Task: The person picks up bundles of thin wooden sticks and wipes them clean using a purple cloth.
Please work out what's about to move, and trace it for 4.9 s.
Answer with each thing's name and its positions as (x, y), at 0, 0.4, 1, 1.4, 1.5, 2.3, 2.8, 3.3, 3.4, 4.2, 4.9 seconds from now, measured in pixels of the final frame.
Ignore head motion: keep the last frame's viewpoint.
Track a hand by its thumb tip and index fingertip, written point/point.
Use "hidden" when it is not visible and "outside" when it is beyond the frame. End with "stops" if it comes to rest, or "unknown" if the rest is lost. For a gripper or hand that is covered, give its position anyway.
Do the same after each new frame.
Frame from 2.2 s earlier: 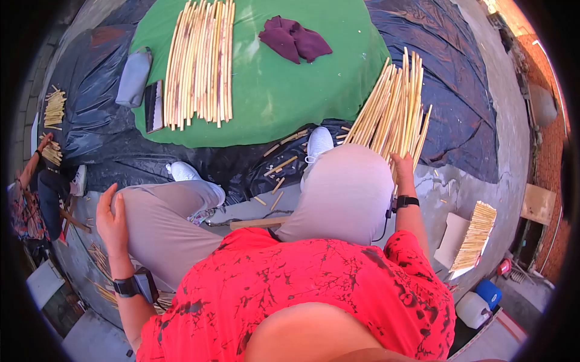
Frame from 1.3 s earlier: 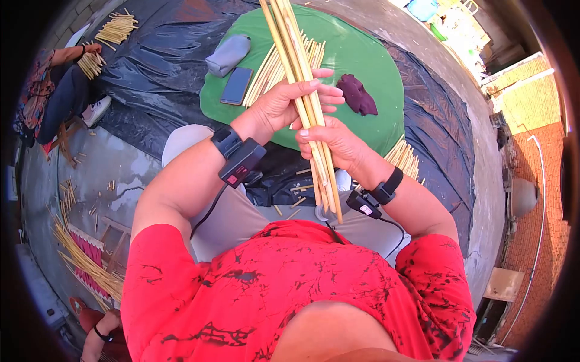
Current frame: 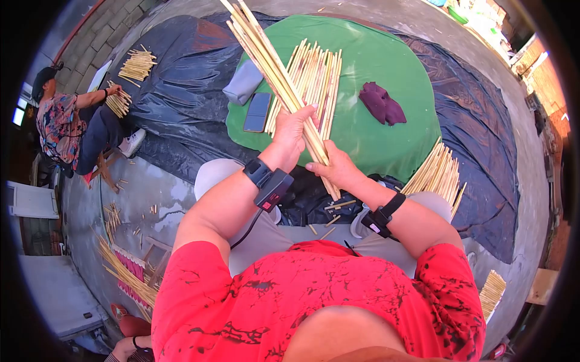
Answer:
bundle of thin wooden sticks: (285, 95) (302, 99) (332, 120) (331, 120) (332, 119) (354, 112) (363, 104) (368, 100) (372, 99) (352, 128) (357, 137)
left hand: (315, 103)/(306, 100) (320, 108)/(325, 104) (337, 149)/(339, 141) (336, 152)/(342, 143) (337, 150)/(343, 142) (357, 145)/(355, 129) (358, 131)/(357, 111) (349, 140)/(343, 112) (347, 144)/(340, 115) (346, 173)/(352, 164) (349, 178)/(349, 156)
right hand: (307, 164)/(320, 150) (313, 160)/(309, 163) (334, 116)/(331, 114) (334, 119)/(331, 117) (332, 120)/(330, 119) (343, 106)/(343, 95) (346, 107)/(349, 98) (351, 106)/(354, 99) (353, 104)/(358, 97) (343, 104)/(344, 107) (370, 98)/(372, 97)

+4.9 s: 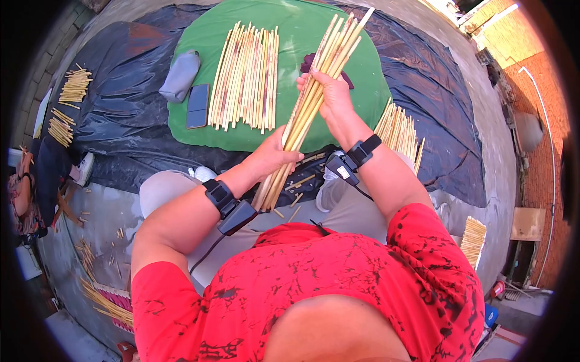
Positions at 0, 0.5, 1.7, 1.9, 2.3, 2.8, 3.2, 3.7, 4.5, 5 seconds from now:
bundle of thin wooden sticks: (304, 110) (305, 115) (293, 96) (242, 78) (234, 73) (226, 63) (207, 55) (252, 45) (249, 63) (243, 61)
purple cloth: (328, 72) (328, 72) (328, 72) (328, 72) (314, 71) (289, 41) (244, 12) (244, 103) (302, 110) (292, 123)
left hand: (304, 155)/(299, 132) (297, 155)/(311, 138) (293, 151)/(291, 136) (263, 108)/(260, 97) (253, 104)/(254, 97) (256, 101)/(251, 94) (237, 80)/(232, 74) (280, 92)/(279, 84) (266, 87)/(261, 78) (266, 86)/(262, 76)
right hand: (313, 68)/(315, 66) (314, 65)/(311, 64) (314, 68)/(306, 77) (332, 64)/(333, 70) (317, 83)/(324, 74) (328, 28)/(320, 21) outside (277, 89)/(276, 79) (313, 71)/(297, 78) (287, 98)/(271, 95)

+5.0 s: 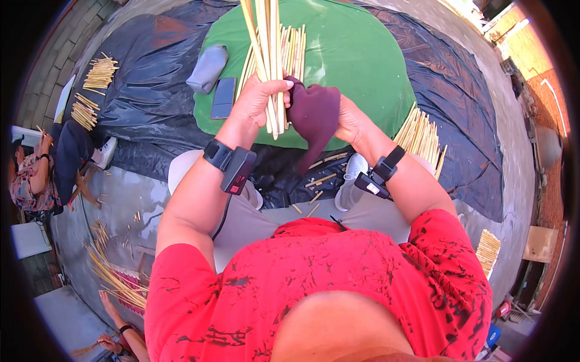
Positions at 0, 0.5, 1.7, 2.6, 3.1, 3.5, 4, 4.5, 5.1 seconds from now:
bundle of thin wooden sticks: (270, 56) (336, 71) (341, 72) (348, 103) (304, 70) (341, 74) (359, 75) (349, 113) (287, 78)
purple cloth: (314, 116) (356, 99) (364, 99) (454, 107) (441, 78) (359, 104) (393, 95) (438, 99) (475, 106)
left hand: (291, 81)/(288, 72) (326, 127)/(328, 112) (318, 154)/(325, 142) (300, 165)/(311, 149) (270, 153)/(281, 134) (309, 154)/(323, 144) (327, 149)/(321, 122) (274, 163)/(286, 145) (245, 141)/(248, 124)
right hand: (311, 94)/(296, 91) (309, 103)/(306, 99) (326, 86)/(321, 77) (386, 65)/(381, 60) (407, 61)/(394, 56) (322, 99)/(321, 83) (334, 93)/(337, 87) (421, 71)/(422, 68) (450, 81)/(449, 77)

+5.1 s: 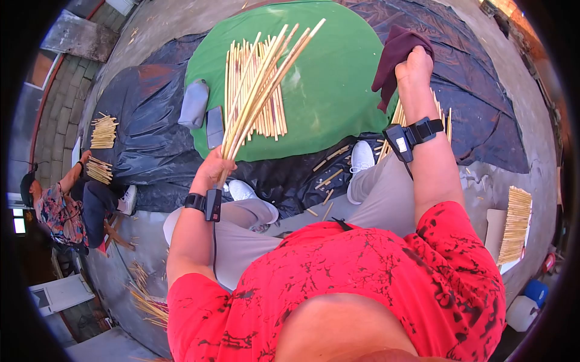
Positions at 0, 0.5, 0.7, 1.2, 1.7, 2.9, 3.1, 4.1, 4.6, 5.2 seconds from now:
bundle of thin wooden sticks: (256, 95) (295, 61) (302, 63) (308, 66) (319, 70) (316, 74) (316, 74) (316, 74) (305, 80) (263, 81)
purple cloth: (397, 56) (357, 69) (359, 65) (349, 72) (352, 68) (348, 71) (347, 71) (340, 75) (339, 77) (341, 80)
left hand: (235, 164)/(235, 148) (292, 111)/(287, 107) (300, 110)/(293, 107) (301, 108)/(290, 103) (309, 112)/(291, 95) unknown
right hand: (413, 39)/(411, 36) (375, 40)/(372, 36) (370, 42)/(369, 38) (363, 43)/(362, 42) (365, 43)/(362, 41) (359, 43)/(357, 41) (359, 45)/(355, 42) (351, 48)/(344, 45) (356, 48)/(349, 43) (341, 50)/(335, 43)

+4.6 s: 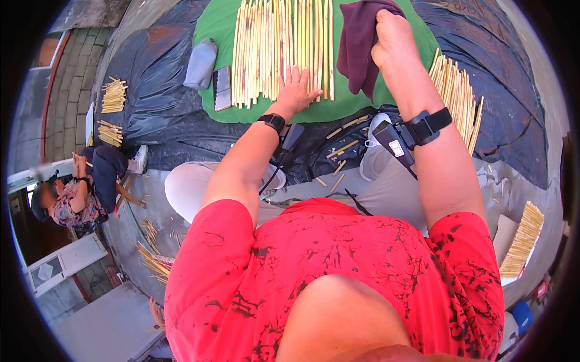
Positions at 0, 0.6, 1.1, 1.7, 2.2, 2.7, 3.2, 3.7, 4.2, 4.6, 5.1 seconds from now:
bundle of thin wooden sticks: (308, 47) (315, 25) stops
purple cloth: (360, 43) (372, 47) (362, 51) (355, 57) (333, 82) (348, 60) (343, 67) stops
black smartphone: (222, 88) (222, 88) (223, 89) (219, 74) (258, 65) (266, 77) (259, 90) (262, 95) (257, 94) (222, 93) (223, 82)
left hand: (319, 89)/(303, 66) (216, 102)/(211, 103) (213, 102)/(217, 99) (211, 88)/(216, 84) (246, 92)/(248, 85) (245, 83)/(252, 71) (240, 89)/(247, 83) (244, 90)/(251, 86) (239, 89)/(245, 84) (207, 83)/(211, 82) (210, 73)/(210, 74)
right hand: (382, 12)/(373, 5) (363, 12)/(355, 4) (334, 25)/(325, 25) (341, 40)/(348, 42) (280, 62)/(278, 58) (282, 74)/(287, 68) (279, 89)/(275, 79) (276, 94)/(275, 87) (275, 95)/(278, 86) (273, 99)/(276, 92) (282, 105)/(287, 99)

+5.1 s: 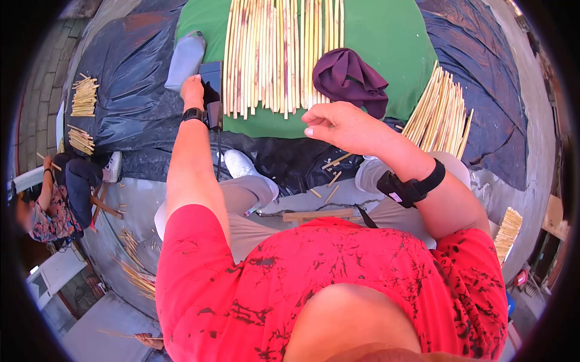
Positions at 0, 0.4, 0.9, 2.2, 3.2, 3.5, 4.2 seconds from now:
bundle of thin wooden sticks: hidden hidden hidden hidden (559, 168) (227, 116) (219, 100)
left hand: (197, 73)/(196, 73) (224, 59)/(223, 52) (180, 109)/(186, 95) (188, 132)/(194, 128) (332, 188)/(347, 143) (255, 143)/(304, 116) (239, 92)/(242, 75)
right hand: (309, 131)/(310, 121) (309, 125)/(311, 124) (516, 154)/(509, 150) (424, 163)/(427, 165) (536, 205)/(527, 176) (258, 167)/(255, 163) (270, 141)/(272, 129)

